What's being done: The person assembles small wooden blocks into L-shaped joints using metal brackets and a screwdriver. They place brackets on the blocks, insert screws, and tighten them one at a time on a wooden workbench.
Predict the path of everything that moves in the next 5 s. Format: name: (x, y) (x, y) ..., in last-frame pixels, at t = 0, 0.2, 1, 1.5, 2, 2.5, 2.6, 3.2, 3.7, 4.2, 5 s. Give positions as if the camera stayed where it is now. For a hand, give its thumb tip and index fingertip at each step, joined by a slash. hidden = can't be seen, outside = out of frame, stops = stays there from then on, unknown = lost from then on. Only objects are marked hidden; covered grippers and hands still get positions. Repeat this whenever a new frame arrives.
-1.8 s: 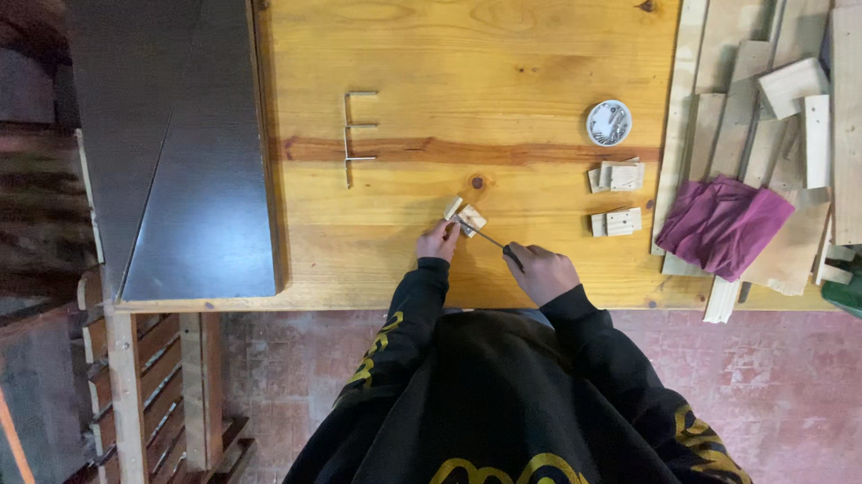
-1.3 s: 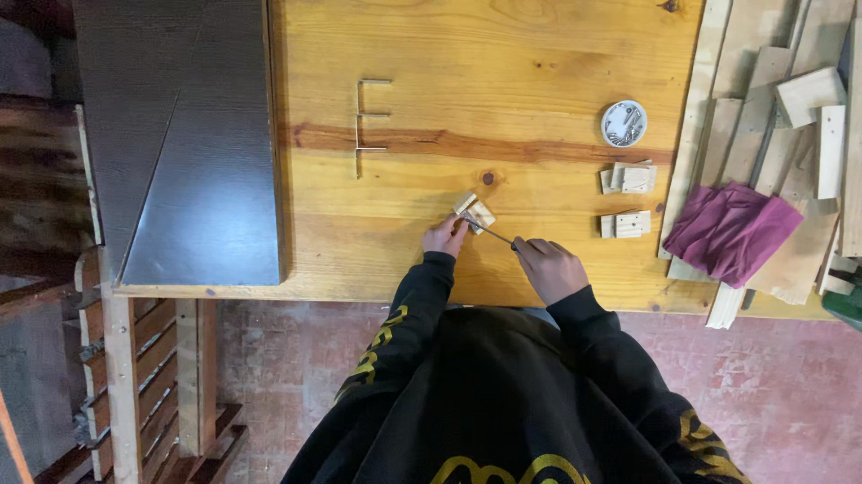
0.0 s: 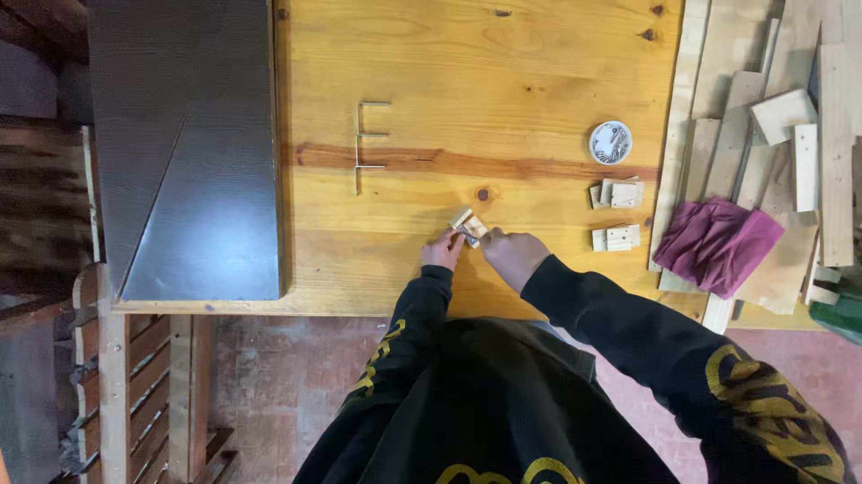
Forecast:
right hand: (505, 246)/(498, 252) (491, 249)/(487, 254) (481, 264)/(481, 258) (487, 245)/(488, 235) (501, 250)/(497, 247) (501, 254)/(486, 252) (495, 254)/(484, 250) (498, 254)/(496, 259) (482, 254)/(482, 255) (487, 248)/(484, 256) (487, 265)/(481, 258)

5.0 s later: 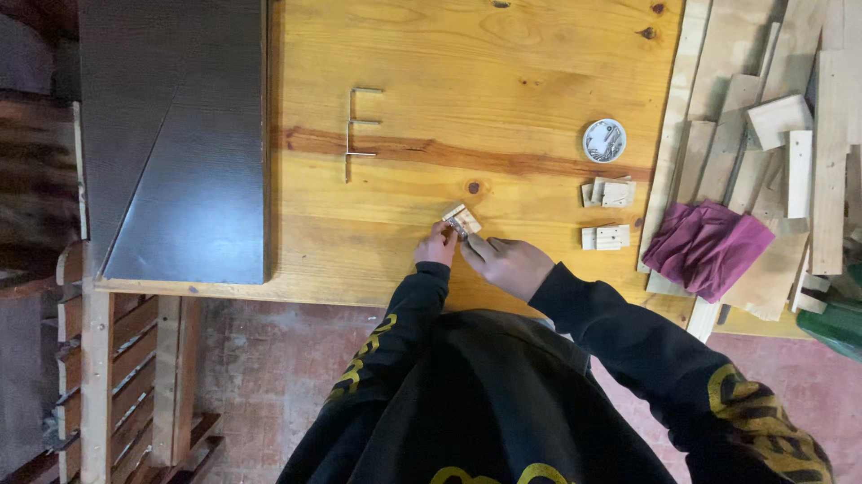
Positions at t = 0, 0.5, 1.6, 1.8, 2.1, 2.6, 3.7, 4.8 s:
screwdriver: (465, 239) (471, 242) (470, 236) (465, 239) (463, 239) (457, 239) (475, 241) (528, 237)
L-shaped wooden joint with bracket: (461, 219) (462, 220) (463, 222) (465, 221) (461, 219) (462, 219) (461, 220) (483, 240)
left hand: (459, 229)/(448, 235) (459, 229)/(451, 224) (459, 229)/(449, 222) (461, 229)/(449, 221) (459, 229)/(450, 224) (460, 229)/(449, 224) (460, 228)/(449, 224) (481, 247)/(476, 244)
right hand: (474, 257)/(469, 251) (472, 251)/(476, 233) (482, 239)/(481, 240) (477, 244)/(477, 246) (483, 241)/(481, 248) (468, 244)/(467, 248) (486, 248)/(488, 248) (535, 244)/(525, 247)

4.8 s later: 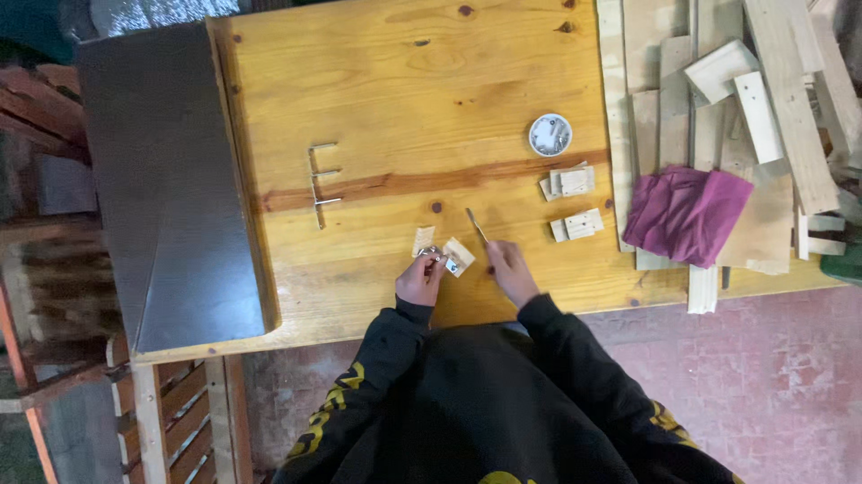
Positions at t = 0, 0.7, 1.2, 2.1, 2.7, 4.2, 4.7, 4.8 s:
L-shaped wooden joint with bracket: (443, 251) (444, 237) (431, 218) (415, 205) (388, 137) (401, 137) stops
small square wooden block: (574, 181) (574, 181) (574, 181) (574, 181) (574, 181) (562, 188) (440, 244) (441, 243)
left hand: (443, 259)/(437, 256) (447, 253)/(433, 220) (429, 237)/(418, 208) (413, 223)/(402, 191) (382, 163)/(370, 144) (438, 310)/(429, 299) (350, 255)/(316, 236) (338, 236)/(298, 224)
right hand: (489, 244)/(487, 250) (463, 230)/(462, 226) (450, 216)/(449, 207) (434, 215)/(429, 208) (409, 147)/(403, 132) (548, 197)/(576, 191) (427, 261)/(452, 224) (428, 262)/(455, 219)

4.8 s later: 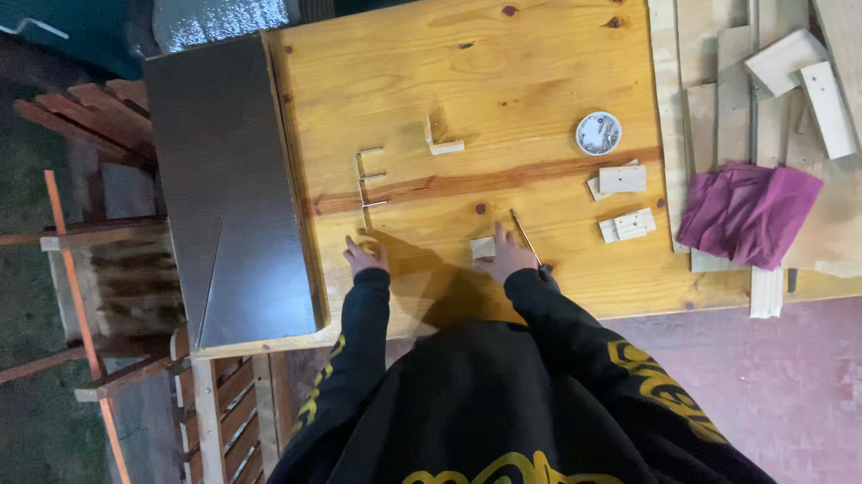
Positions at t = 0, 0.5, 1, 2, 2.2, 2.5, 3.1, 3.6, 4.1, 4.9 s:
metal L-bracket: (369, 207) (358, 220) (466, 273) (484, 259) stops
left hand: (382, 241)/(344, 230) (358, 219)/(355, 222) (453, 275)/(449, 277) (485, 262)/(484, 250) (487, 264)/(484, 248) (487, 262)/(484, 248) (486, 257)/(482, 248) (487, 256)/(484, 249) (486, 257)/(485, 248) (489, 280)/(490, 266)
right hand: (472, 266)/(498, 223) (526, 270)/(531, 253) (488, 256)/(490, 238) (495, 259)/(500, 259) (503, 255)/(505, 255) (505, 252)/(505, 253) (498, 252)/(507, 252) stops

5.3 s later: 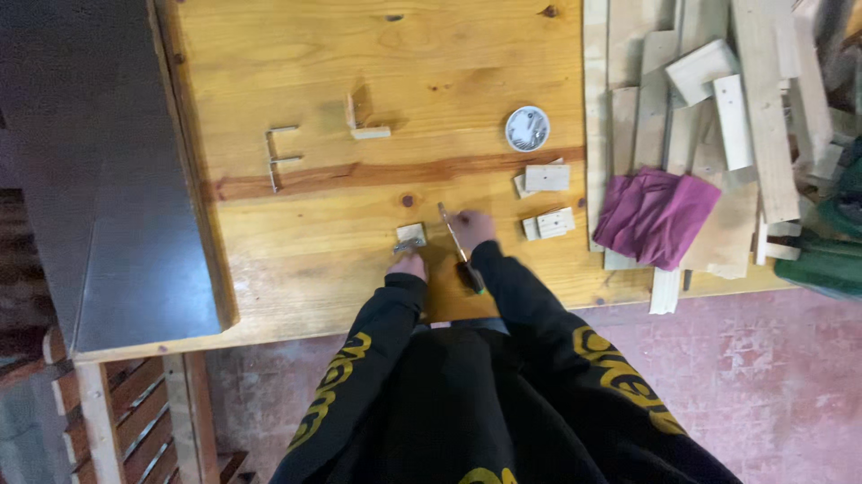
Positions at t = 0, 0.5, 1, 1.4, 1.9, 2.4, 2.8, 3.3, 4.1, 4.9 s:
small screw: hidden hidden hidden (460, 208) (424, 237) hidden hidden hidden hidden hidden
left hand: (423, 266)/(418, 263) (433, 262)/(421, 265) (431, 269)/(424, 263) (429, 262)/(423, 252) (429, 267)/(426, 260) (433, 273)/(431, 268) (435, 271)/(437, 267) (438, 253)/(426, 233) (439, 243)/(429, 230) (439, 235)/(432, 230)
right hand: (452, 216)/(455, 222) (525, 114)/(528, 110) (533, 107)/(534, 114) (460, 206)/(456, 200) (428, 237)/(425, 235) (431, 241)/(428, 235) (428, 240)/(426, 236) (430, 238)/(426, 235) (433, 235)/(436, 235) (434, 237)/(437, 235)

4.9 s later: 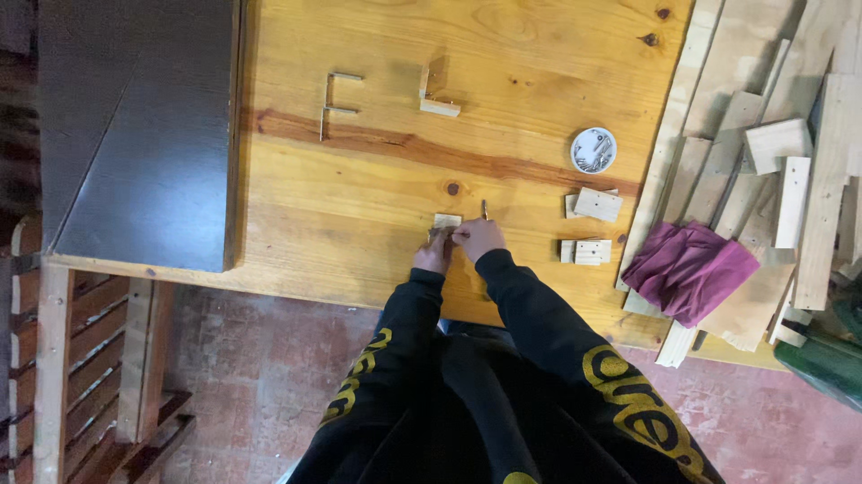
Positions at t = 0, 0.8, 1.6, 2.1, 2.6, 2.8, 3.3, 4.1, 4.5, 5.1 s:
screwdriver: (485, 211) (493, 265) (472, 260) (467, 252) (444, 248) (443, 248) (452, 257) (450, 248) (449, 248) (437, 253)
right hand: (451, 235)/(455, 235) (502, 278)/(509, 268) (487, 274)/(489, 264) (475, 266)/(481, 258) (465, 259)/(472, 257) (465, 261)/(465, 257) (469, 266)/(471, 261) (468, 265)/(474, 256) (463, 271)/(466, 245) (456, 258)/(466, 257)

